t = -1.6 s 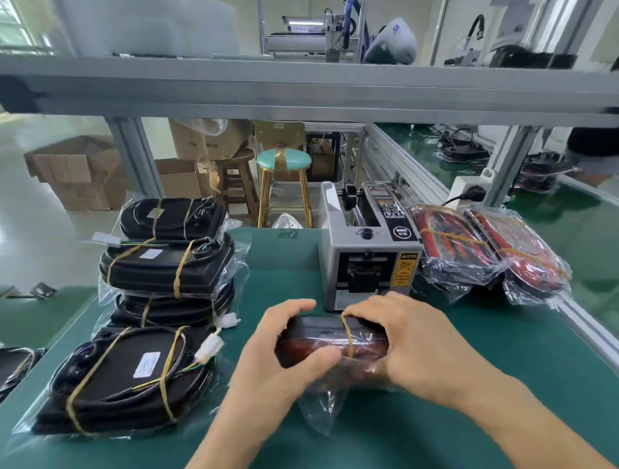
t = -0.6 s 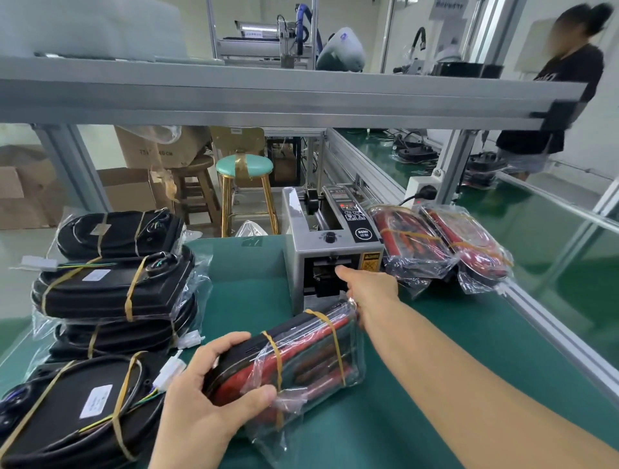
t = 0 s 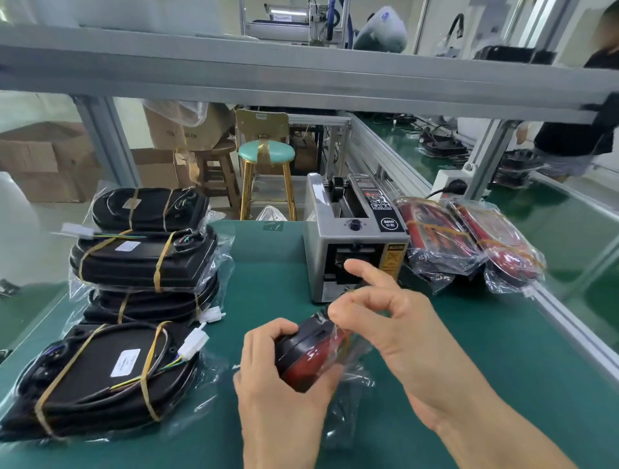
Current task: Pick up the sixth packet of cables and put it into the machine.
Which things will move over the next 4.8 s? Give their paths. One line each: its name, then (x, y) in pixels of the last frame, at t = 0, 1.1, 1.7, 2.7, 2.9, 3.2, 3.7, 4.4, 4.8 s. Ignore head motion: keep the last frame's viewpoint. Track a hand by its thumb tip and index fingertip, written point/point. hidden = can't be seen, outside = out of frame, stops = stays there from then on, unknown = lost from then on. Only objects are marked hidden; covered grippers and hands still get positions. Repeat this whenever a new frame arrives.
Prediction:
bagged red and black lamp with cable: (317, 353) (326, 346) (326, 347) (325, 345) (335, 343) (350, 346) (333, 349) (325, 354) (331, 357)
left hand: (354, 375)/(312, 331) (347, 375)/(324, 331) (347, 374)/(329, 340) (329, 368)/(319, 324) (357, 351)/(349, 313) (352, 345)/(371, 316) (330, 340)/(350, 325) (329, 360)/(352, 328) (335, 359)/(355, 331)
right hand: (323, 312)/(322, 324) (324, 332)/(323, 340) (327, 332)/(326, 331) (356, 345)/(351, 300) (355, 347)/(351, 299) (381, 327)/(373, 331) (362, 260)/(364, 261) (366, 253)/(378, 260) (350, 298)/(341, 308)

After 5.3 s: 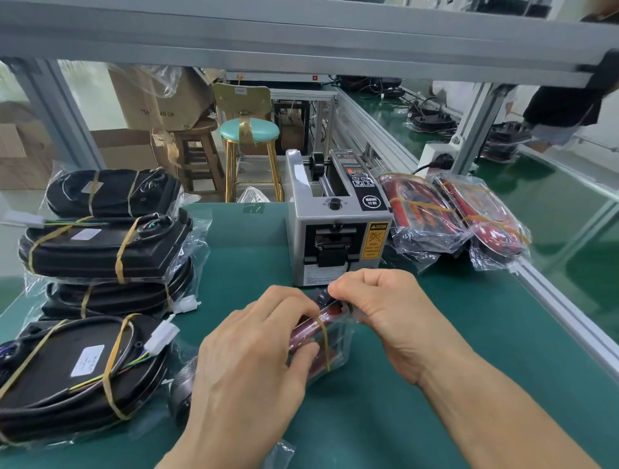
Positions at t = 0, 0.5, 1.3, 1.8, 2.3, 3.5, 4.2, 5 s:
bagged red and black lamp with cable: (308, 343) (315, 343) (301, 343) (311, 332) (296, 315) (273, 312) (277, 305) (286, 310)
left hand: (316, 364)/(322, 321) (317, 369)/(335, 313) (309, 342)/(326, 291) (312, 340)/(299, 294) (308, 321)/(275, 244) (300, 325)/(262, 297) (319, 311)/(280, 300) (329, 299)/(315, 279)
right hand: (324, 292)/(324, 303) (327, 297)/(334, 303) (350, 295)/(345, 276) (333, 338)/(319, 273) (312, 329)/(309, 271) (339, 241)/(346, 245) (298, 280)/(295, 292) (300, 290)/(301, 301)

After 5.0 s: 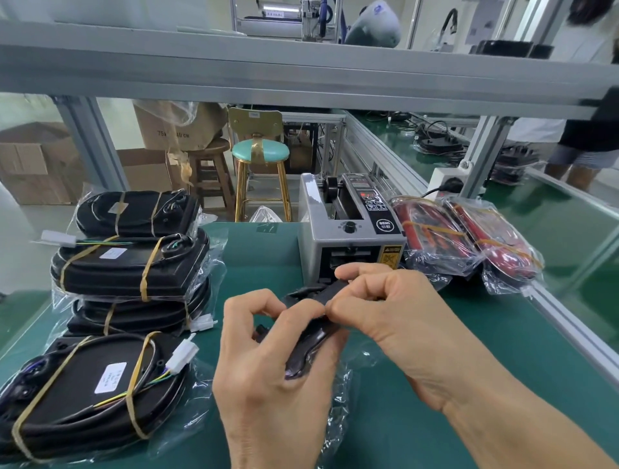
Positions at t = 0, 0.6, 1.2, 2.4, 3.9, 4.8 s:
bagged red and black lamp with cable: (309, 334) (319, 331) (341, 335) (302, 356) (298, 362) (311, 369)
left hand: (350, 324)/(338, 304) (348, 327)/(322, 300) (323, 347)/(302, 308) (286, 379)/(269, 324) (333, 374)/(297, 352) (278, 389)/(280, 353)
right hand: (322, 314)/(324, 325) (342, 304)/(345, 268) (358, 368)/(354, 297) (353, 258)/(365, 264) (300, 348)/(301, 362) (362, 341)/(356, 272)

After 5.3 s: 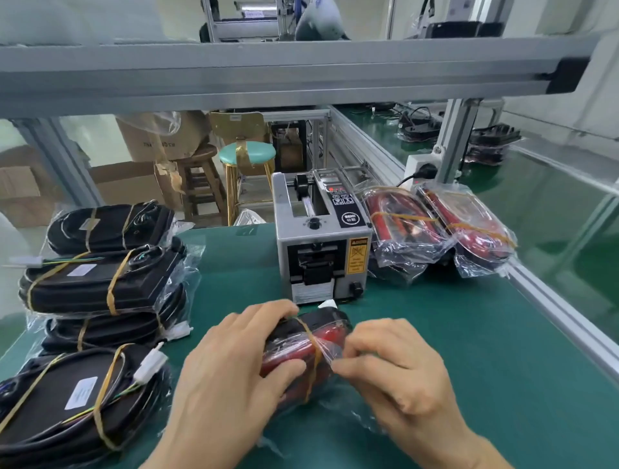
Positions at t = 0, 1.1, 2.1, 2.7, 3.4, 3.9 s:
bagged red and black lamp with cable: (302, 356) (299, 354) (297, 354) (298, 355) (301, 348) (311, 342)
left hand: (309, 369)/(310, 312) (294, 387)/(295, 348) (299, 394)/(292, 333) (298, 389)/(302, 336) (297, 382)/(303, 334) (279, 382)/(264, 318)
right hand: (341, 350)/(336, 363) (317, 256)/(329, 262) (301, 327)/(304, 337) (299, 336)/(301, 344) (335, 329)/(320, 316) (315, 367)/(321, 286)

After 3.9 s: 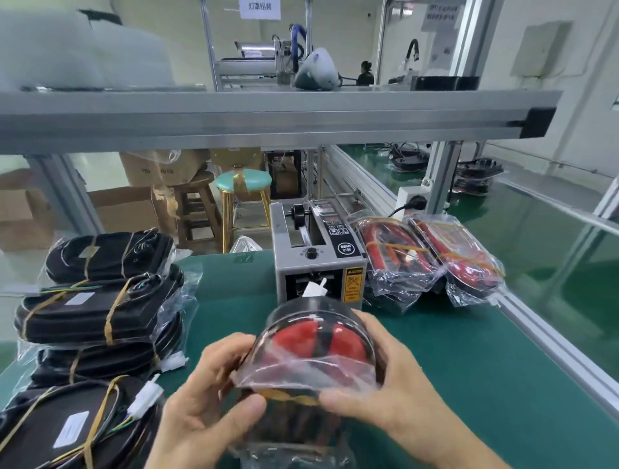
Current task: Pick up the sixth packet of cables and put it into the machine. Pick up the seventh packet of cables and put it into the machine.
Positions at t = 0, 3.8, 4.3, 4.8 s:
bagged red and black lamp with cable: (308, 372) (239, 277) stops

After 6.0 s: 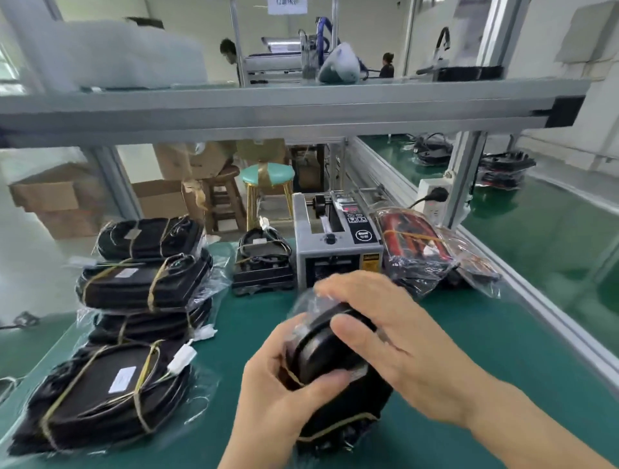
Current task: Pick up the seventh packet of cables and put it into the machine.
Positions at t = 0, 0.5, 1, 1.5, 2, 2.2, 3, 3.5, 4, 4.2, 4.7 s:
bagged red and black lamp with cable: (334, 372) (335, 331) (352, 349) (343, 352) (330, 353) (291, 357) (302, 353) (302, 344) stops
left hand: (354, 384)/(332, 315) (353, 354)/(337, 326) (339, 347)/(339, 355) (335, 365)/(328, 367) (347, 356)/(330, 277) (322, 366)/(292, 292) (319, 360)/(286, 296) (319, 355)/(273, 295) (322, 348)/(277, 299) (325, 342)/(280, 299) (325, 340)/(299, 302)
right hand: (330, 322)/(309, 288) (301, 385)/(321, 286) (355, 342)/(335, 282) (350, 346)/(341, 289) (377, 357)/(373, 370) (369, 326)/(365, 322) (336, 273)/(348, 277) (289, 303)/(290, 317) (288, 303)/(288, 312) (288, 306)/(289, 318) (284, 309)/(289, 317)

